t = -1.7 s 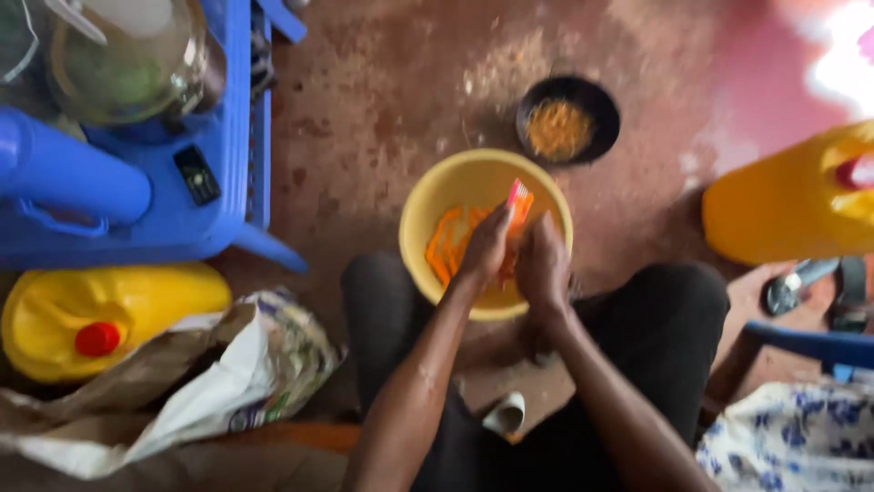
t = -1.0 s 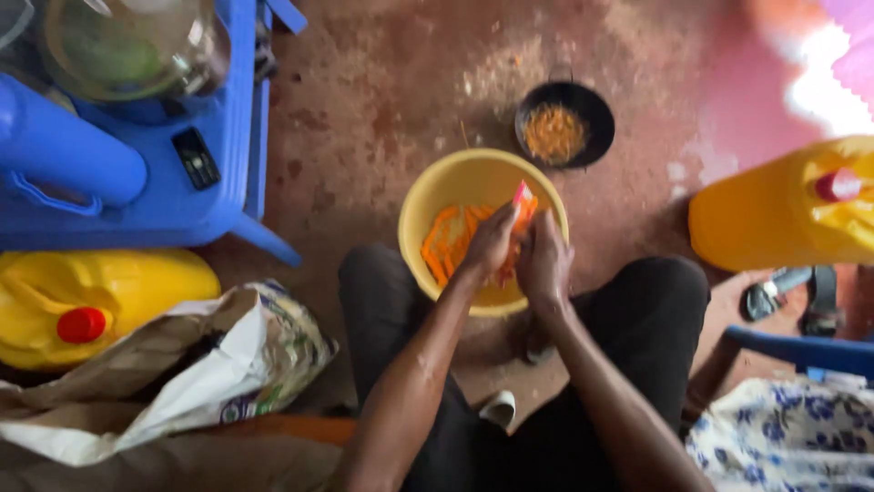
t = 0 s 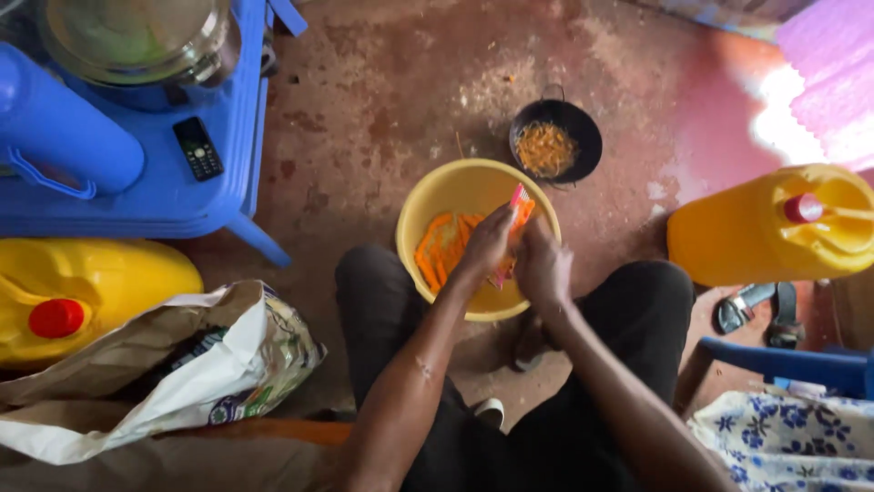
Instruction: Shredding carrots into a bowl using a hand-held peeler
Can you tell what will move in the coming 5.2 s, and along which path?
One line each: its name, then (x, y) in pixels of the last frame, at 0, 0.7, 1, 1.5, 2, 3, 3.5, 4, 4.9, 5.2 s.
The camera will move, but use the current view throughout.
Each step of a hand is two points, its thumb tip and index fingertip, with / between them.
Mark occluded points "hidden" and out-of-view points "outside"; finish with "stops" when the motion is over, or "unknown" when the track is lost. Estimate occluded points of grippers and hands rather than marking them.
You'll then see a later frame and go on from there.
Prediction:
left hand: (516, 219)/(520, 209) (508, 210)/(516, 207) (514, 206)/(519, 204) (514, 211)/(522, 207) (500, 202)/(506, 195) (507, 208)/(513, 203) (506, 205)/(512, 201) (510, 206)/(515, 203) (508, 204)/(512, 203) (516, 202)/(522, 197)
right hand: (516, 244)/(526, 243) (518, 236)/(524, 236) (506, 251)/(511, 248) (509, 245)/(512, 249) (509, 232)/(510, 218) (513, 239)/(517, 242) (511, 238)/(516, 240) (512, 236)/(515, 234) (517, 227)/(519, 233) (514, 226)/(519, 230)

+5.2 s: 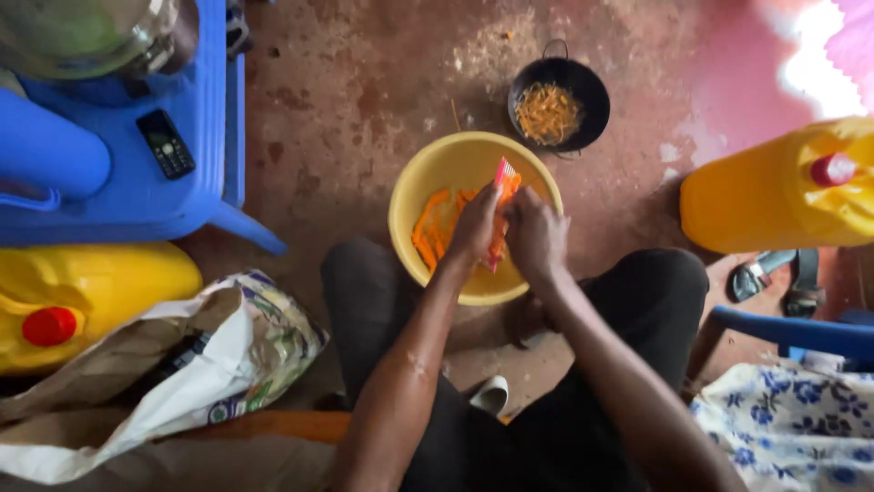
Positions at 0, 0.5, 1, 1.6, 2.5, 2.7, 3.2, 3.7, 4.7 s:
pink hand-held grater: (501, 212) (501, 212) (495, 214) (495, 211) (485, 194) (484, 195) (480, 197) (490, 199) (483, 209)
short carrot stub: (508, 209) hidden hidden hidden (490, 215) (490, 215) (492, 208) (502, 182) hidden
left hand: (507, 187)/(516, 178) (506, 187)/(513, 179) (496, 186)/(503, 178) (494, 184)/(499, 182) (483, 166)/(480, 168) (480, 170)/(475, 167) (476, 173)/(473, 169) (493, 165)/(494, 165) (474, 182)/(487, 195)
right hand: (509, 208)/(515, 213) (514, 211)/(519, 216) (506, 206)/(511, 211) (490, 223)/(495, 232) (486, 215)/(493, 208) (486, 217)/(496, 211) (484, 216)/(494, 209) (507, 186)/(496, 182) (541, 160)/(532, 162)

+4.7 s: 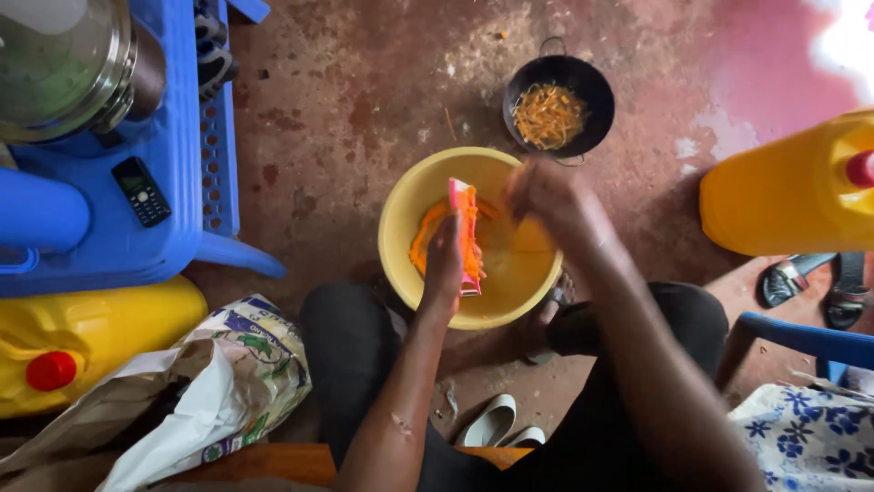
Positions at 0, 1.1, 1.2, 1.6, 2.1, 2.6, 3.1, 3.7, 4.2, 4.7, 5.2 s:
pink hand-held grater: (466, 236) (444, 212) (447, 206) (451, 224) (457, 217) (470, 223) (479, 229) stops
long peeled carrot: hidden hidden hidden hidden (502, 204) (492, 229) (495, 216) (494, 229) (493, 224) stops
left hand: (453, 211)/(472, 219) (443, 202)/(446, 199) (444, 201)/(452, 202) (441, 200)/(453, 204) (450, 192)/(456, 188) (460, 195)/(464, 184) (475, 201)/(480, 189) (483, 207)/(485, 194) stops
right hand: (518, 188)/(509, 190) (475, 227)/(474, 219) (462, 249)/(464, 239) (462, 271)/(465, 269) (503, 219)/(508, 193) (484, 239)/(489, 220) (488, 231)/(492, 225) (488, 244)/(495, 232) (489, 241)/(495, 225) (490, 240)/(498, 224) (481, 241)/(491, 222)

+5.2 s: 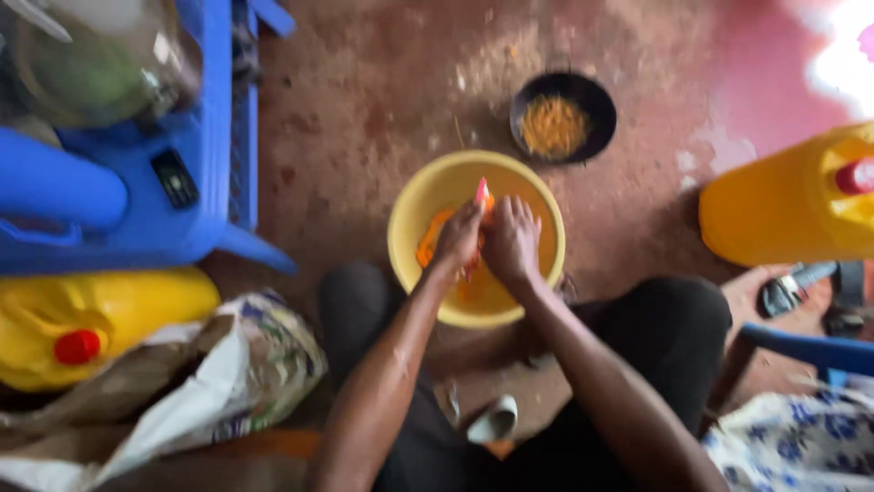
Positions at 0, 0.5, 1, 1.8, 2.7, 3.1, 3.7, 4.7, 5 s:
pink hand-held grater: (482, 225) (478, 219) (480, 216) (472, 210) (480, 219) (472, 208) (480, 212) stops
left hand: (483, 197)/(486, 190) (483, 197)/(484, 190) (485, 199)/(489, 194) (465, 176)/(467, 172) (478, 191)/(482, 183) (477, 188)/(481, 179) (485, 187)/(488, 177) (480, 193)/(484, 187) (487, 200)/(487, 195)
right hand: (483, 237)/(493, 218) (484, 229)/(499, 202) (492, 221)/(498, 214) (491, 219)/(494, 203) (485, 217)/(488, 217) (481, 225)/(481, 232) (485, 232)/(491, 221) (481, 237)/(487, 227) (486, 236)/(492, 231)

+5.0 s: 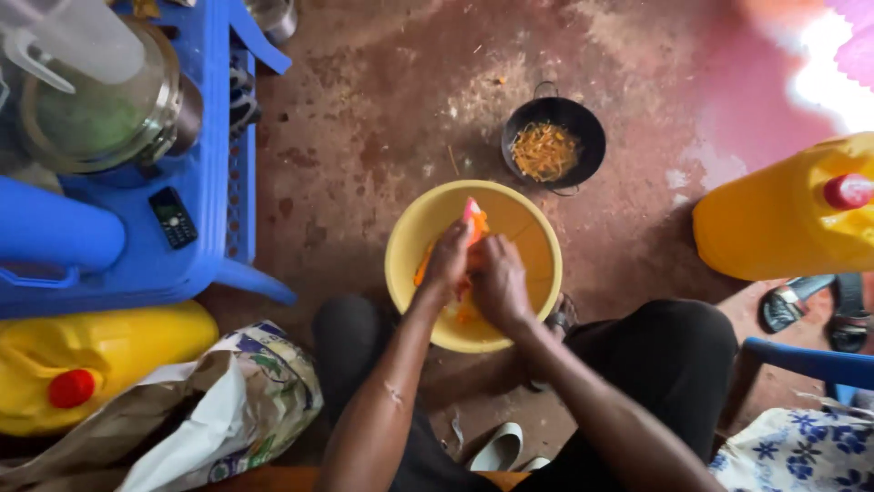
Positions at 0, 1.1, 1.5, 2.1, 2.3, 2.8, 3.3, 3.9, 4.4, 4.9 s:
pink hand-held grater: (471, 243) (475, 243) (476, 247) (460, 232) (453, 228) (472, 237) (477, 246) (472, 238) (482, 241) (491, 237)
long peeled carrot: (477, 251) hidden hidden (485, 227) (477, 229) (485, 247) hidden hidden hidden hidden
left hand: (477, 226)/(478, 221) (474, 219)/(478, 214) (479, 217)/(483, 212) (453, 201)/(458, 193) (442, 199)/(446, 192) (469, 215)/(470, 204) (478, 221)/(478, 210) (475, 215)/(478, 210) (480, 212)/(480, 203) (492, 217)/(489, 212)
right hand: (479, 261)/(484, 255) (473, 264)/(484, 250) (480, 260)/(491, 237) (482, 225)/(481, 215) (479, 237)/(477, 224) (482, 245)/(484, 239) (487, 242)/(487, 243) (484, 246)/(485, 248) (484, 239)/(491, 234) (496, 233)/(496, 235)

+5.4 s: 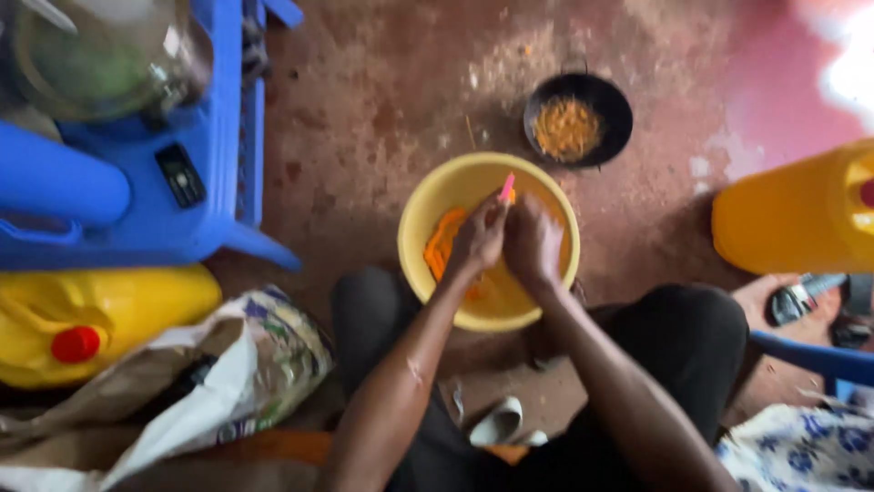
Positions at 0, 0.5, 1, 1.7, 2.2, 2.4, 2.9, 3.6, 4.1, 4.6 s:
right hand: (510, 233)/(513, 230) (519, 227)/(527, 210) (516, 229)/(523, 224) (508, 234)/(507, 244) (509, 233)/(505, 240) (511, 221)/(512, 225) (508, 229)/(506, 235) (512, 226)/(516, 227) (508, 228)/(509, 232) (499, 239)/(503, 243)

